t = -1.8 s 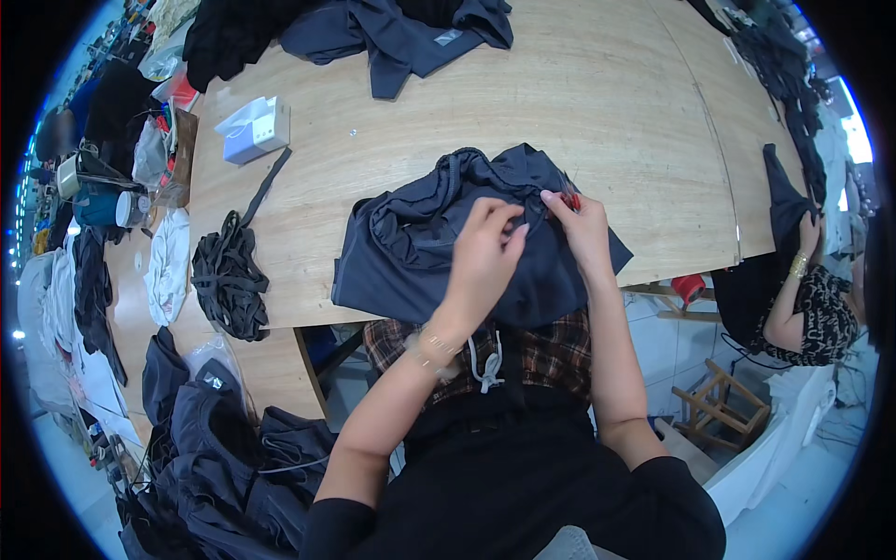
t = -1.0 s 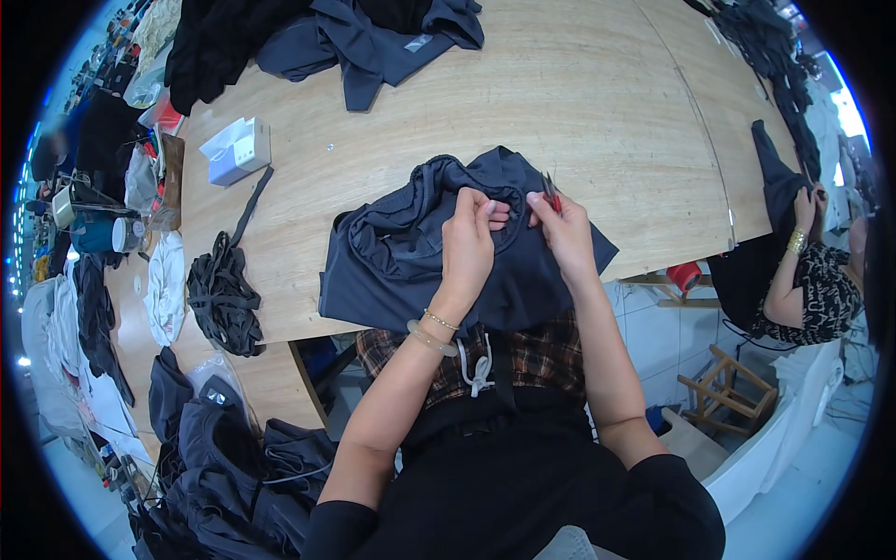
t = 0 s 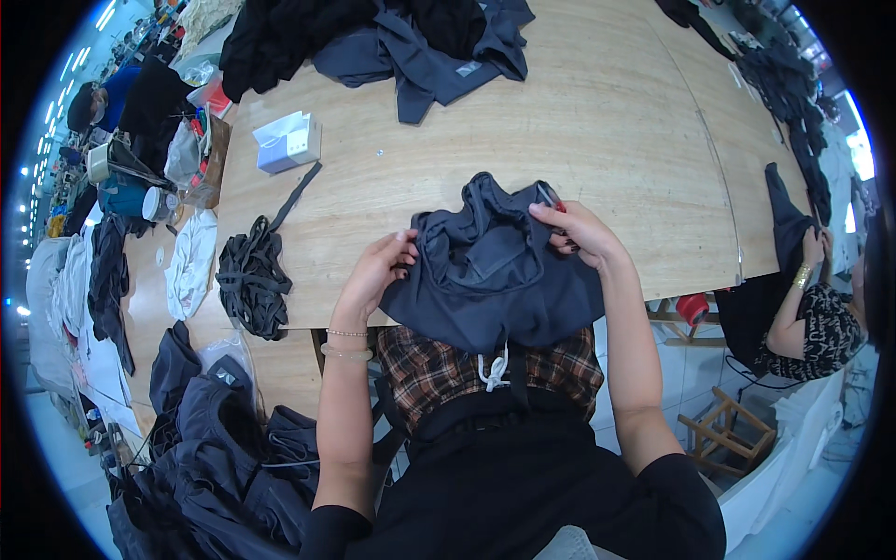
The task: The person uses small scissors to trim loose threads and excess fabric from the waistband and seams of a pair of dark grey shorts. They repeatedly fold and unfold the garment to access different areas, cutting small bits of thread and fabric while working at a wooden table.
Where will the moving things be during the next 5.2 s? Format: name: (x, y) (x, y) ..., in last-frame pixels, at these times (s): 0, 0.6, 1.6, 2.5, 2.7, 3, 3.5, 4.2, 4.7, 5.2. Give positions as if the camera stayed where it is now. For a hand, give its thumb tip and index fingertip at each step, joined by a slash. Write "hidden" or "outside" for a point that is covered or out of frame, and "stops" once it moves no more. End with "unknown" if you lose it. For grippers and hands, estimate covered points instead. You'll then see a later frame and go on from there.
dark grey shorts: (490, 269) (498, 271) (473, 97) (477, 201) (485, 202) (476, 199) (502, 246) (508, 237) (483, 230) (480, 231)
small red thread snips: (554, 203) (565, 196) outside (607, 260) (590, 262) (596, 257) (679, 229) (611, 213) (589, 224) (582, 222)
left hand: (403, 232)/(417, 236) (459, 248)/(438, 230) (222, 41)/(227, 11) (350, 269)/(333, 262) (353, 269)/(340, 266) (353, 281)/(340, 282) (283, 276)/(285, 274) (489, 233)/(490, 213) (541, 221)/(548, 213) (537, 224)/(538, 216)
right hand: (533, 206)/(546, 220) (539, 209)/(552, 207) outside (586, 256)/(581, 259) (568, 263)/(568, 269) (576, 258)/(576, 261) (651, 224)/(648, 226) (585, 214)/(586, 212) (571, 221)/(571, 217) (572, 213)/(566, 217)

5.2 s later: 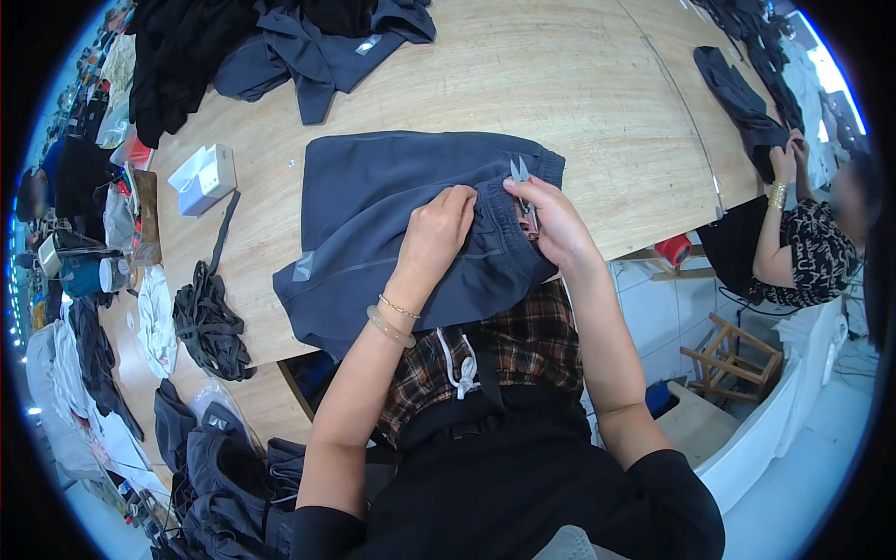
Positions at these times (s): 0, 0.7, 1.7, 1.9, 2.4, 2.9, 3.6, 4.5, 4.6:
dark grey shorts: (409, 224) (407, 218) (394, 224) (394, 225) (425, 232) (410, 231) (404, 231) (392, 229) (392, 229)
small red thread snips: (524, 186) (525, 188) (517, 201) (514, 201) (540, 160) (492, 187) (478, 187) (427, 233) (427, 233)
left hand: (471, 200)/(471, 192) (468, 200)/(468, 191) (471, 195)/(466, 184) (471, 195)/(466, 185) (423, 187)/(424, 175) (419, 270)/(398, 237) (387, 248)/(383, 251) (398, 250)/(395, 246) (397, 250)/(395, 246)
right hand: (510, 179)/(504, 185) (517, 197)/(534, 188) (517, 214)/(534, 197) (515, 215)/(531, 198) (535, 165)/(546, 160) (505, 179)/(492, 182) (479, 195)/(480, 187) (427, 242)/(435, 226) (426, 242)/(433, 227)

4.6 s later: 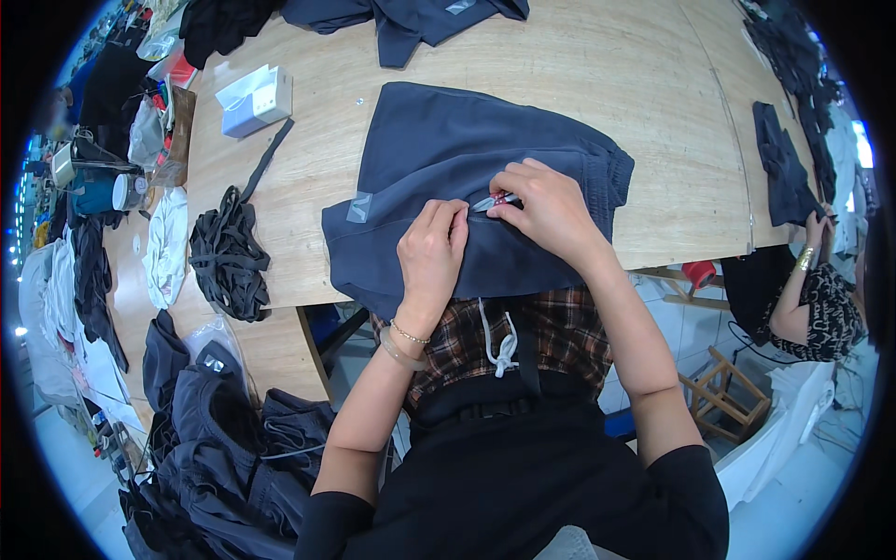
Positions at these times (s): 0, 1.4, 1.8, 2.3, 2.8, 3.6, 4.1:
small red thread snips: (497, 200) (502, 227) (495, 223) (520, 206) (504, 224) stops
left hand: (462, 211)/(462, 206) (467, 229)/(453, 203) stops
right hand: (495, 209)/(505, 196) (500, 236)/(512, 222) (490, 232)/(503, 220) (506, 216)/(515, 202) (496, 228)/(510, 223) stops

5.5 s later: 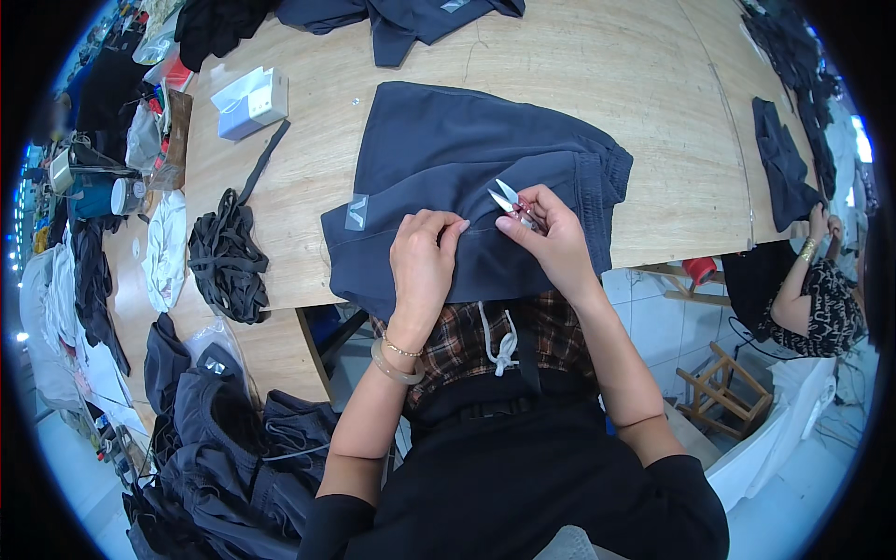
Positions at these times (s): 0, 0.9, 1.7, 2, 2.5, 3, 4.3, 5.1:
dark grey shorts: (465, 189) (465, 189) (470, 188) (471, 188) (471, 189) (474, 199) (487, 183) (499, 180)
small red thread snips: (515, 209) (490, 235) (512, 235) (498, 241) (487, 238) (645, 159) (584, 92) (603, 94)
left hand: (461, 225)/(455, 218) (460, 215)/(452, 219) (463, 233)/(461, 227) (458, 229)/(454, 226) (458, 227)/(456, 224) (282, 247)/(290, 245) (401, 215)/(405, 207) (412, 195)/(415, 171)
right hand: (502, 216)/(516, 214) (484, 240)/(499, 233) (504, 244)/(529, 237) (491, 246)/(514, 239) (483, 244)/(496, 236) (634, 165)/(636, 171) (520, 96)/(534, 99) (543, 91)/(559, 107)

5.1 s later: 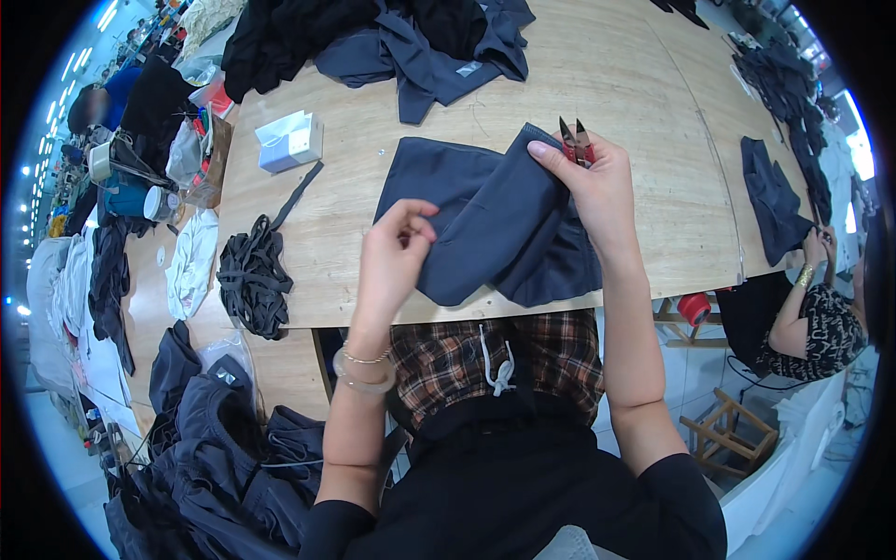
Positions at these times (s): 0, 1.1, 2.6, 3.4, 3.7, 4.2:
dark grey shorts: (497, 221) (480, 228) (480, 225) (484, 233) (483, 231) (474, 219)
small red thread snips: (578, 147) (530, 210) (570, 168) (488, 186) (471, 177) (533, 168)
left hand: (426, 232)/(430, 213) (439, 226)/(447, 225) (450, 263)/(456, 251) (439, 308)/(440, 298) (428, 309)/(425, 298) (378, 292)/(380, 252)
right hand: (531, 147)/(545, 160) (486, 201)/(498, 203) (533, 167)/(534, 170) (482, 196)/(484, 187) (460, 200)/(472, 179) (506, 191)/(491, 181)

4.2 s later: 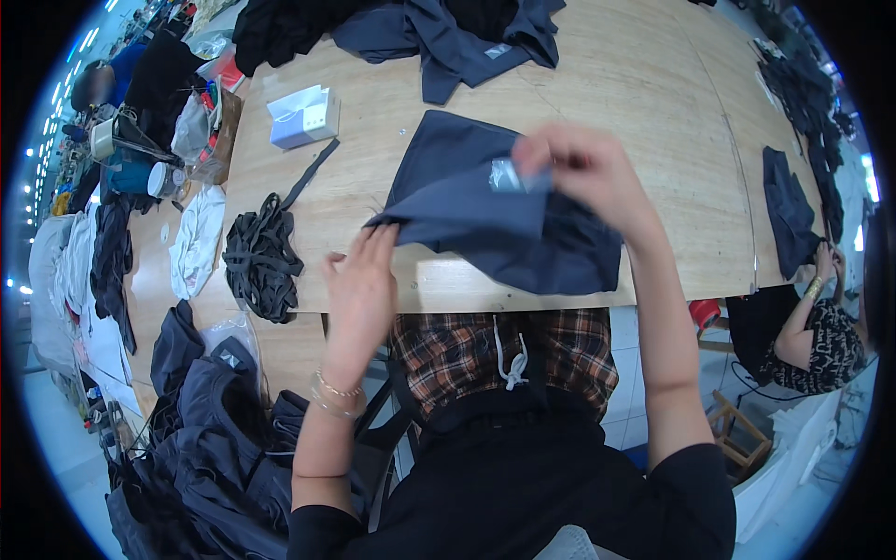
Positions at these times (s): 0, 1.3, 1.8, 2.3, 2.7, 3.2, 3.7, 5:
small red thread snips: (563, 161) (514, 267) (721, 322) (602, 273) (509, 242) hidden hidden (509, 250)
left hand: (390, 281)/(395, 240) (430, 250)/(440, 255) (415, 245)/(428, 241) (433, 242)/(448, 243) (438, 244)/(450, 239) (433, 244)/(446, 243) (428, 242)/(442, 234) (460, 252)/(454, 227)
right hand: (533, 184)/(519, 172) (496, 271)/(494, 262) (701, 330)/(677, 345) (581, 220)/(585, 205) (473, 241)/(479, 230) (540, 212)/(542, 198) (494, 322)/(491, 310) (515, 257)/(505, 263)

